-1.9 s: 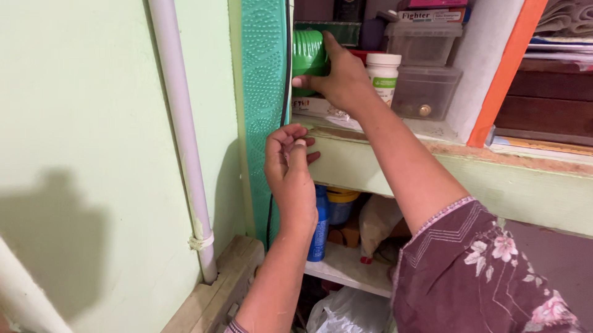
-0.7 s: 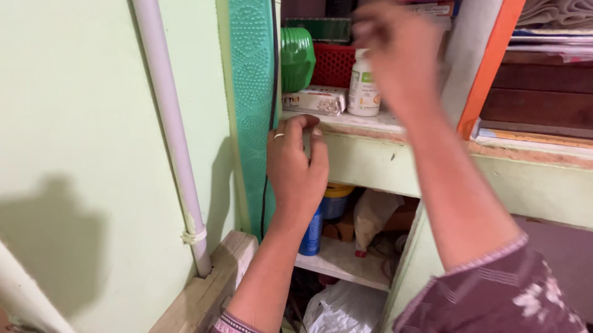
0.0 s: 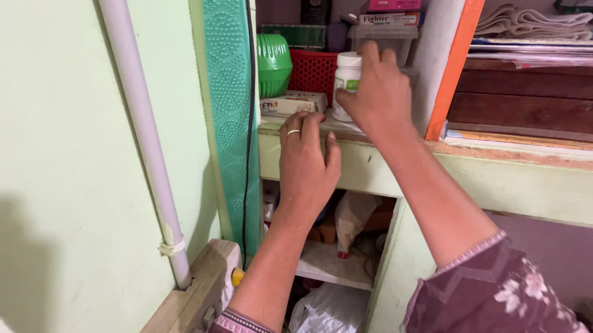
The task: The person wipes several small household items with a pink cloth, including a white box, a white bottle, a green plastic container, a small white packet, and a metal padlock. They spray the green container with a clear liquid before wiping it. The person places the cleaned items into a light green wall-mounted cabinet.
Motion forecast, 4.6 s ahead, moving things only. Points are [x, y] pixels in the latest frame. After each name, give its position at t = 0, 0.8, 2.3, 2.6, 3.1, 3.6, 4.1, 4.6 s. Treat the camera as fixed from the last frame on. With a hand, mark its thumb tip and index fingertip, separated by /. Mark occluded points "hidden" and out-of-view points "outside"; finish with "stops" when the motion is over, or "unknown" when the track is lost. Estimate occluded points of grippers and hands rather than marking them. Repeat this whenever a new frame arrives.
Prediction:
white bottle with green label: [347, 85] [400, 88] hidden hidden hidden hidden hidden hidden
left hand: [329, 137]/[320, 116] [385, 139]/[387, 116] outside outside outside outside outside outside
right hand: [342, 96]/[366, 57] [395, 106]/[431, 42] outside outside outside outside outside outside

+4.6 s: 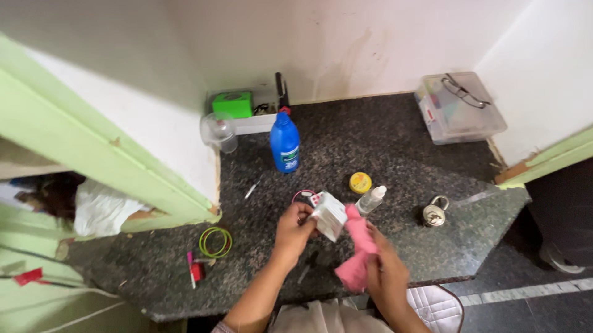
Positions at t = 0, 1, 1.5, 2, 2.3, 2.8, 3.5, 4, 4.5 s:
pink cloth: [358, 248] [311, 224] [296, 260] [302, 228] [320, 208] [254, 213] [254, 212] [295, 168] [285, 215]
small white packet: [329, 216] [298, 232] [267, 214] [281, 213] [278, 231] [256, 204] [272, 197] [283, 227] [248, 197]
left hand: [316, 221]/[316, 210] [283, 216]/[301, 209] [235, 200]/[280, 192] [267, 217]/[301, 214] [251, 219]/[280, 206] [226, 200]/[261, 190] [241, 198]/[272, 177] [263, 202]/[283, 185] [222, 187]/[242, 162]
right hand: [365, 256]/[363, 232] [312, 214]/[303, 194] [304, 270]/[284, 242] [295, 192]/[292, 178] [318, 178]/[314, 181] [270, 236]/[253, 219] [274, 231]/[257, 208] [294, 160]/[287, 144] [288, 253]/[267, 234]

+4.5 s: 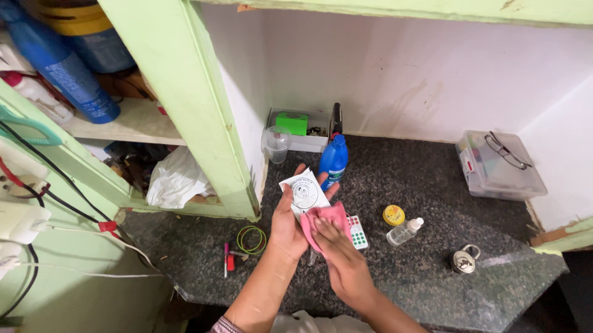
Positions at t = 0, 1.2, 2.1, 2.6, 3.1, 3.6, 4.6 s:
pink cloth: [326, 222] [360, 251] [347, 230] stops
small white packet: [305, 194] [291, 207] [413, 232] [508, 204] [519, 176] [531, 131] [510, 137]
left hand: [283, 182]/[303, 164] [265, 177]/[289, 172] [415, 210]/[415, 225] [488, 196]/[486, 194] [500, 175]/[498, 173] [491, 152]/[487, 152] [478, 200]/[473, 198]
right hand: [330, 254]/[316, 231] [313, 237]/[325, 200] [431, 231]/[420, 222] [523, 210]/[515, 213] [531, 178]/[526, 184] [539, 135]/[537, 139] [501, 239]/[499, 232]

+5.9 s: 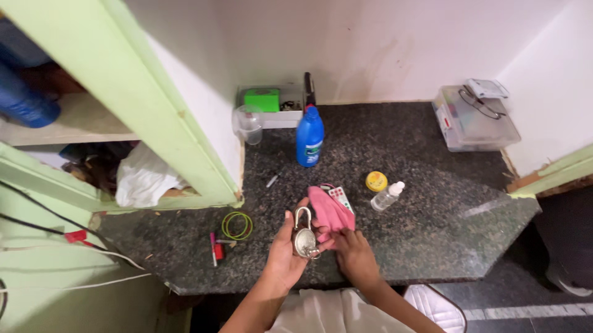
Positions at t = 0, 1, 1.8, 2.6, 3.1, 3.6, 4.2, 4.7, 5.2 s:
pink cloth: [331, 215] [223, 211] [152, 227] [119, 222] [157, 228] [226, 275] [224, 306] [239, 274] [268, 266]
round silver padlock with key: [305, 239] [231, 222] [131, 206] [122, 248] [162, 253] [196, 262] outside outside outside
left hand: [285, 212]/[308, 201] [209, 193]/[231, 186] [96, 204]/[124, 180] [76, 214]/[109, 196] [128, 226]/[152, 206] [157, 248]/[174, 225] outside outside outside
right hand: [338, 245]/[336, 228] [239, 225]/[226, 215] [160, 235]/[146, 214] [142, 231]/[117, 225] [167, 233]/[151, 221] [223, 267]/[207, 252] [211, 308]/[197, 294] [225, 270]/[214, 256] [255, 259]/[246, 245]

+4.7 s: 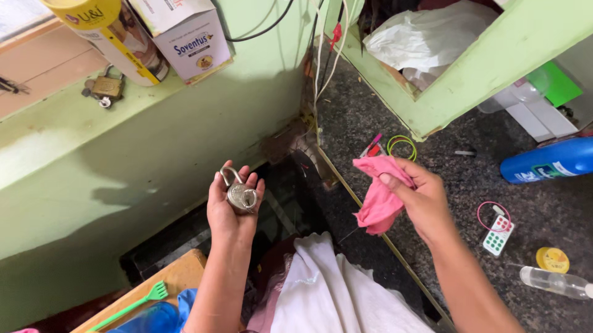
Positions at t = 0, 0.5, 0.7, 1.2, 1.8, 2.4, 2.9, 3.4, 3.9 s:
pink cloth: [381, 192] [400, 213] [410, 221] [358, 198] [346, 186] [336, 207] [370, 212] [345, 209] [376, 212]
round silver padlock with key: [240, 194] [298, 205] [305, 209] [348, 213] [324, 190] [303, 189] [331, 188] [325, 178] [358, 188]
left hand: [216, 175]/[229, 164] [287, 177]/[298, 171] [296, 179]/[307, 174] [335, 156]/[360, 173] [330, 136]/[333, 165] [300, 166]/[311, 151] [341, 177]/[337, 149] [322, 167]/[321, 152] [362, 173]/[361, 151]
right hand: [384, 178]/[384, 161] [407, 197]/[407, 181] [416, 207]/[416, 191] [361, 200]/[357, 171] [350, 166]/[344, 144] [338, 170]/[326, 166] [376, 181]/[358, 172] [347, 212]/[347, 186] [383, 208]/[383, 185]

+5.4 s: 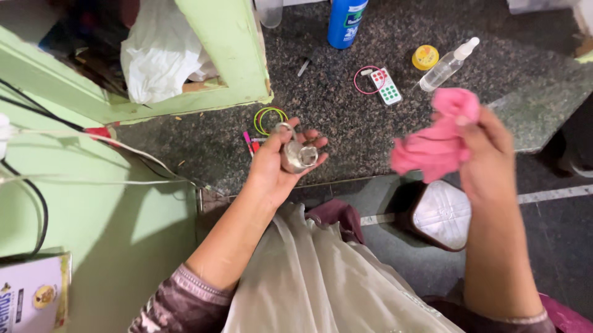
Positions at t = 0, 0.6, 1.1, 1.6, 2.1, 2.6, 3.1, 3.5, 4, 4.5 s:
pink cloth: [437, 137] [319, 166] [324, 180] [277, 151] [290, 136] [280, 108] [285, 105] [265, 128] [294, 98] [314, 76]
round silver padlock with key: [296, 153] [296, 141] [285, 148] [250, 139] [270, 121] [286, 136] [252, 112] [233, 91] [268, 67] [293, 50]
left hand: [288, 133]/[296, 122] [280, 107]/[292, 97] [264, 129]/[276, 96] [238, 119]/[237, 110] [255, 108]/[264, 109] [276, 114]/[279, 101] [237, 90]/[243, 87] [235, 90]/[235, 86] [256, 76]/[249, 65] [297, 56]/[292, 32]
right hand: [457, 122]/[450, 106] [303, 152]/[300, 129] [308, 138]/[318, 134] [286, 139]/[272, 117] [292, 112]/[286, 93] [281, 100]/[265, 82] [271, 76]/[254, 54] [251, 104]/[228, 67] [297, 46]/[269, 20] [297, 14]/[286, 13]

